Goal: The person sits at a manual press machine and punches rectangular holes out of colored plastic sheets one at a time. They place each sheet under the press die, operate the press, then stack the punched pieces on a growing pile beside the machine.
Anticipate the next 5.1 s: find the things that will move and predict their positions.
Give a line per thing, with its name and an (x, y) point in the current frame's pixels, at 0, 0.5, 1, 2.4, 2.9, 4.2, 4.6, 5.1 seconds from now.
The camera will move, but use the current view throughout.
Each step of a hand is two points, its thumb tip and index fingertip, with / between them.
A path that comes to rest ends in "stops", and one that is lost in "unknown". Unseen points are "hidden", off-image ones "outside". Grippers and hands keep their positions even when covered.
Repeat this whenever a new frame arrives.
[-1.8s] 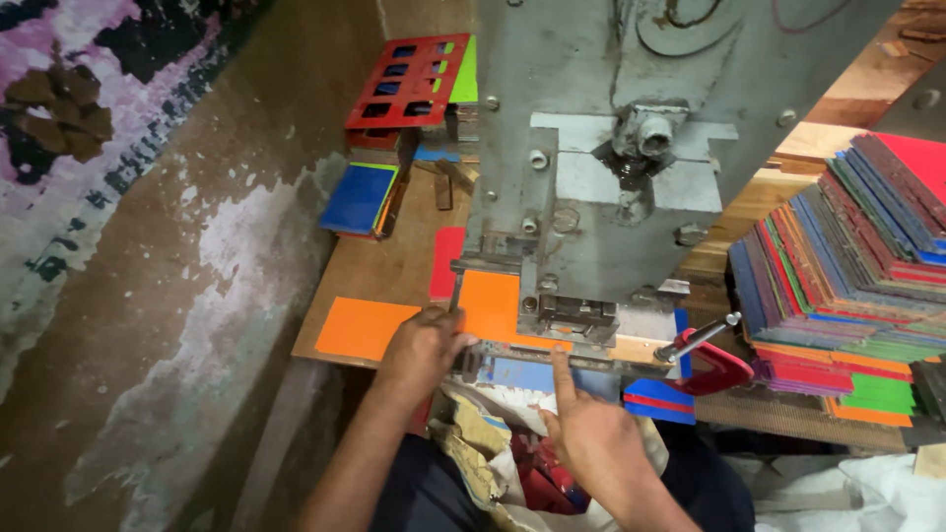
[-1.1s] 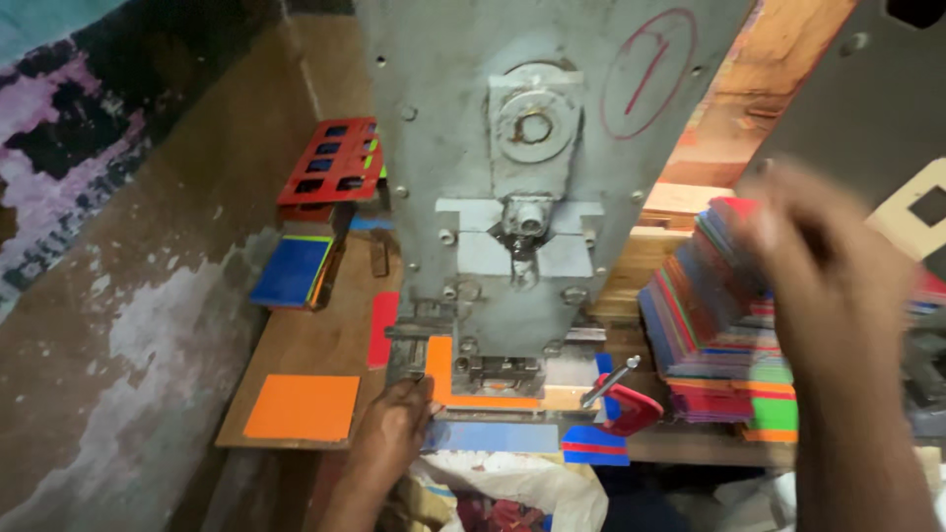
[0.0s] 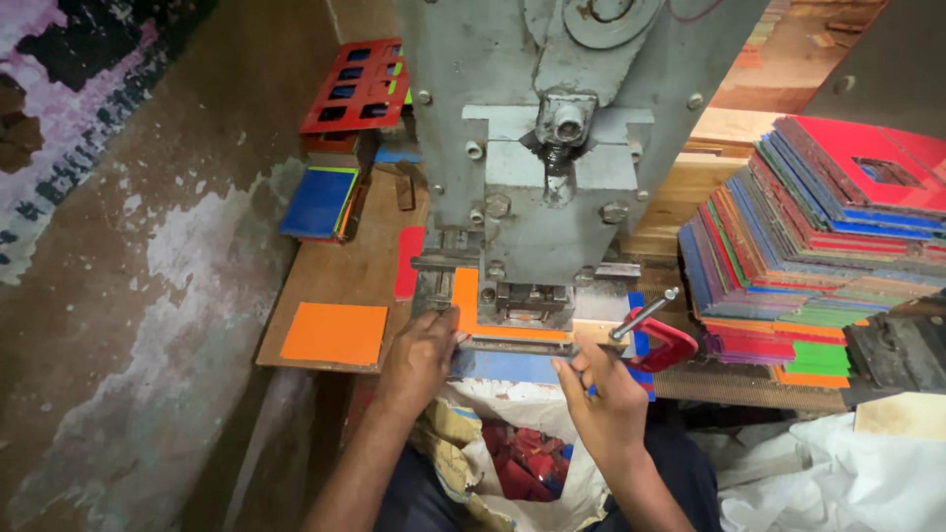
orange plastic sheet: (482, 316) (484, 304) (484, 319) (482, 321) (475, 344) hidden hidden hidden
orange plastic sheet: (334, 332) (334, 332) (334, 332) (334, 332) (334, 332) (339, 333) (328, 326) (424, 311)
left hand: (456, 335)/(453, 309) (460, 342)/(451, 315) (463, 347)/(454, 320) (462, 317)/(454, 328) (435, 356)/(432, 365) (317, 382)/(341, 299) (310, 365)/(313, 292) (390, 348)/(405, 280)
right hand: (557, 366)/(577, 336) (557, 357)/(578, 347) (557, 358)/(578, 354) (561, 354)/(581, 333) (548, 398)/(574, 343) (725, 329)/(750, 320) (537, 459)/(533, 418) (472, 401)/(478, 327)

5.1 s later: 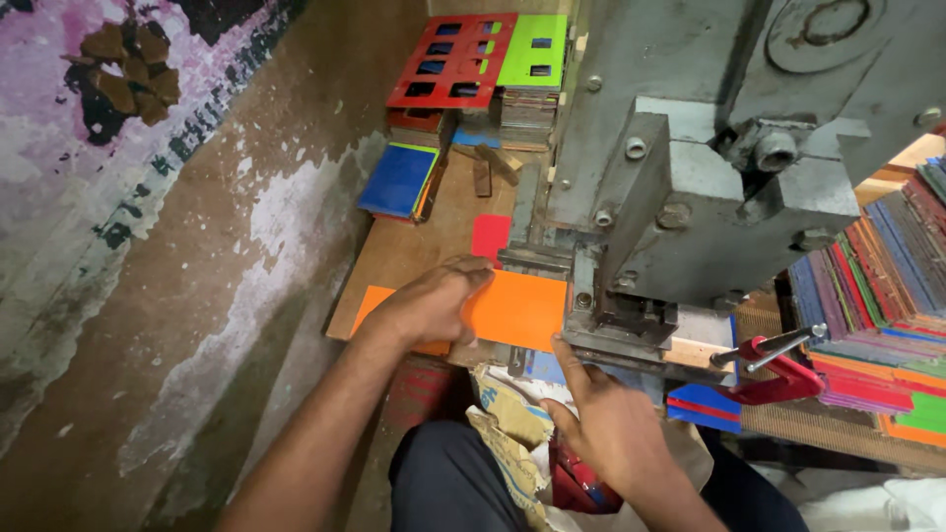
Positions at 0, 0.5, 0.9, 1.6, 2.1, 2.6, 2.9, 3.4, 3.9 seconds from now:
orange plastic sheet: (513, 309) (522, 303) (527, 298) (567, 317) (562, 317) (562, 317) (562, 317) (561, 315) (545, 307)
left hand: (466, 340)/(487, 272) (489, 337)/(494, 277) (497, 331)/(489, 294) (550, 341)/(536, 323) (551, 335)/(536, 314) (517, 377)/(500, 336) (515, 377)/(498, 339) (524, 323)/(511, 310) (524, 302)/(511, 322)
right hand: (549, 406)/(562, 331) (553, 410)/(572, 340) (555, 413)/(581, 338) (661, 498)/(625, 472) (709, 498)/(675, 464) (701, 506)/(687, 493) (693, 483)/(682, 481) (693, 432)/(653, 393) (682, 415)/(649, 391)

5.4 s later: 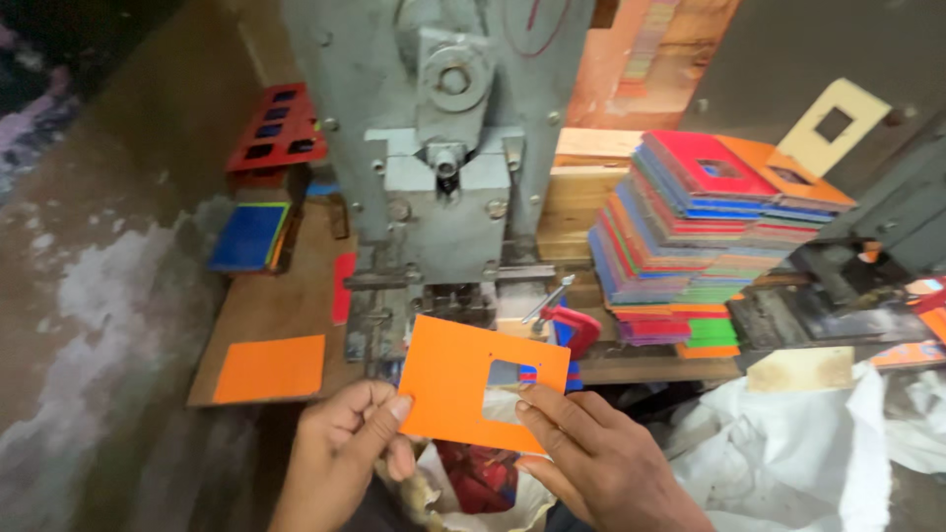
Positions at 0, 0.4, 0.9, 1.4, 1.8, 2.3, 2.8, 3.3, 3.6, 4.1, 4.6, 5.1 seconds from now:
orange plastic sheet: (476, 386) (755, 222) (710, 154) hidden hidden hidden hidden hidden (559, 163) stops
orange plastic sheet: (270, 368) (270, 368) (287, 369) (283, 370) (332, 327) (374, 317) (376, 316) (367, 315) (368, 316) (367, 316) (384, 317) (416, 327)
left hand: (399, 402)/(410, 417) (371, 403)/(373, 382) (275, 421)/(283, 330) (265, 409)/(271, 335) (303, 378)/(297, 314) (348, 360)/(351, 299) (355, 358)/(357, 299) (338, 353)/(318, 331) (330, 352)/(317, 336) (331, 352)/(318, 337) (352, 350)/(341, 334) (408, 347)/(395, 332)
right hand: (536, 471)/(536, 411) (733, 324)/(755, 288) (722, 183)/(743, 193) (627, 373)/(627, 358) (414, 424)/(410, 372) (423, 400)/(421, 346) (424, 399)/(427, 343) (421, 400)/(429, 343) (419, 402)/(426, 343) (415, 405)/(428, 344) (434, 403)/(451, 344) (469, 404)/(500, 343)

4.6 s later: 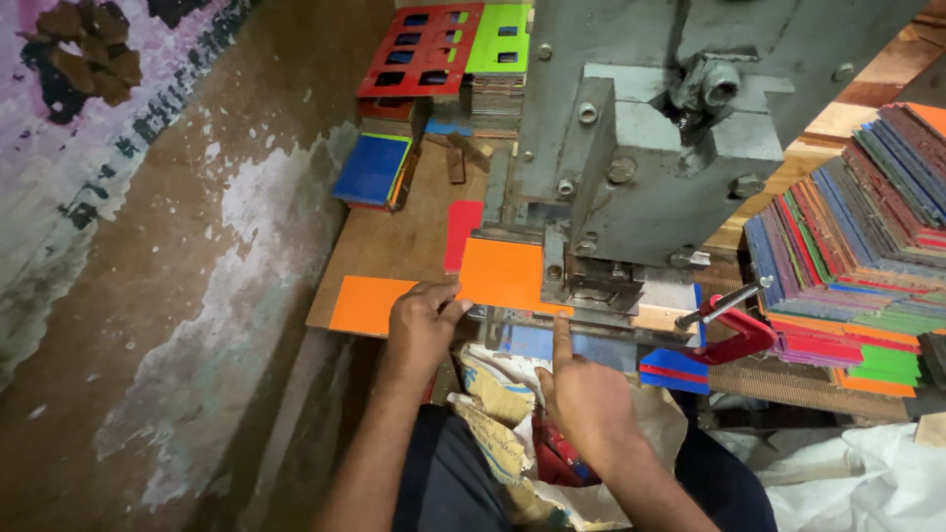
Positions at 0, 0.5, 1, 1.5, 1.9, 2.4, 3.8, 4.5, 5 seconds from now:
orange plastic sheet: (507, 276) (540, 293) (537, 293) (536, 293) (534, 293) (532, 291) (509, 308) (709, 417) outside
left hand: (465, 302)/(456, 284) (523, 311)/(511, 292) (519, 311)/(508, 293) (518, 310)/(506, 292) (517, 311)/(506, 292) (513, 307)/(500, 289) (463, 308)/(453, 319) (418, 352)/(416, 310) (362, 337)/(397, 270)
right hand: (541, 374)/(568, 316) (578, 383)/(624, 326) (663, 389)/(632, 351) (643, 378)/(613, 358) (618, 381)/(604, 375) (638, 386)/(622, 387) (597, 410)/(595, 394) outside/(759, 482) outside

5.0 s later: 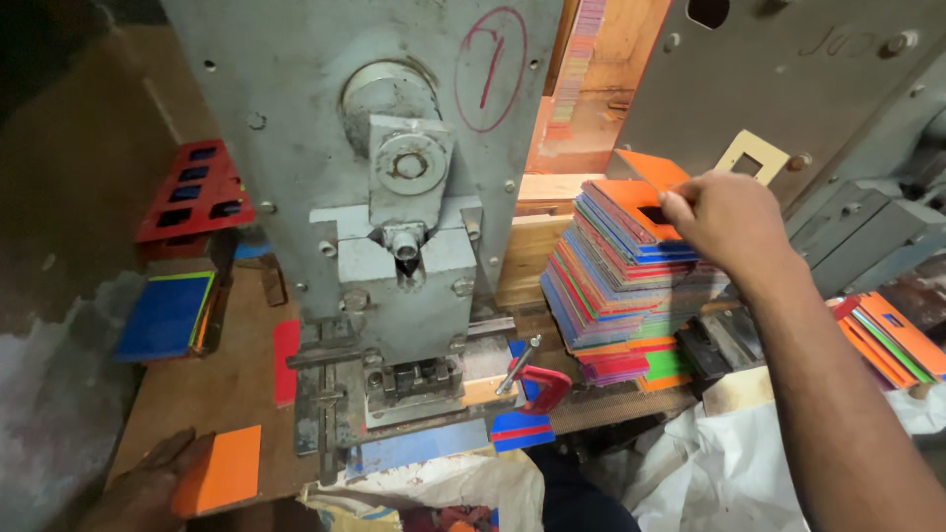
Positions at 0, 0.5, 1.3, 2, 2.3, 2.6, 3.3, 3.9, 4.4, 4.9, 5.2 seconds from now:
orange plastic sheet: (658, 173) (685, 202) stops
orange plastic sheet: (216, 470) (203, 458) (317, 401) (324, 395) (317, 396) (317, 396) (317, 394) (320, 395) (325, 395) (370, 400) (370, 401)
left hand: (184, 519)/(220, 420) (192, 518)/(178, 435) (294, 453)/(297, 380) (300, 438)/(295, 389) (290, 438)/(273, 414) (287, 435)/(260, 424) (283, 434)/(261, 429) (284, 435)/(267, 429) (290, 436)/(272, 428) (361, 420)/(344, 415) (364, 420)/(345, 415)

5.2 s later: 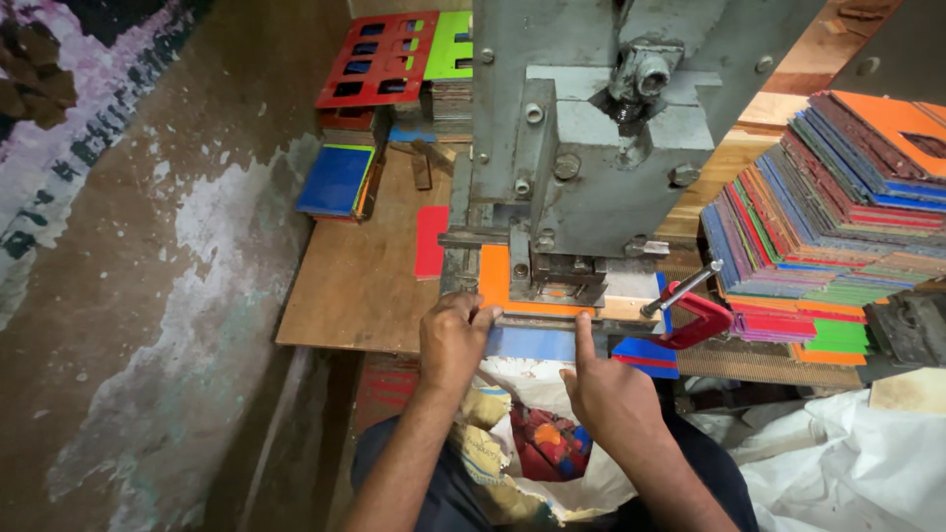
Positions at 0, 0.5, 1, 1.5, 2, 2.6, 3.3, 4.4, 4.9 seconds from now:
orange plastic sheet: (508, 291) (508, 292) (508, 291) (505, 286) (503, 288) (501, 290) (450, 347) (921, 137) hidden
left hand: (496, 308)/(479, 300) (497, 308)/(479, 301) (496, 308)/(478, 298) (484, 298)/(471, 289) (483, 286)/(475, 303) (484, 289)/(477, 303) (400, 353)/(400, 352) (487, 401)/(474, 399) (314, 234)/(318, 240)
right hand: (563, 378)/(586, 314) (564, 379)/(587, 316) (563, 377)/(589, 317) (462, 515)/(468, 460) (529, 443)/(529, 415) (566, 383)/(570, 356) (568, 401)/(580, 362) outside (351, 281)/(345, 274)

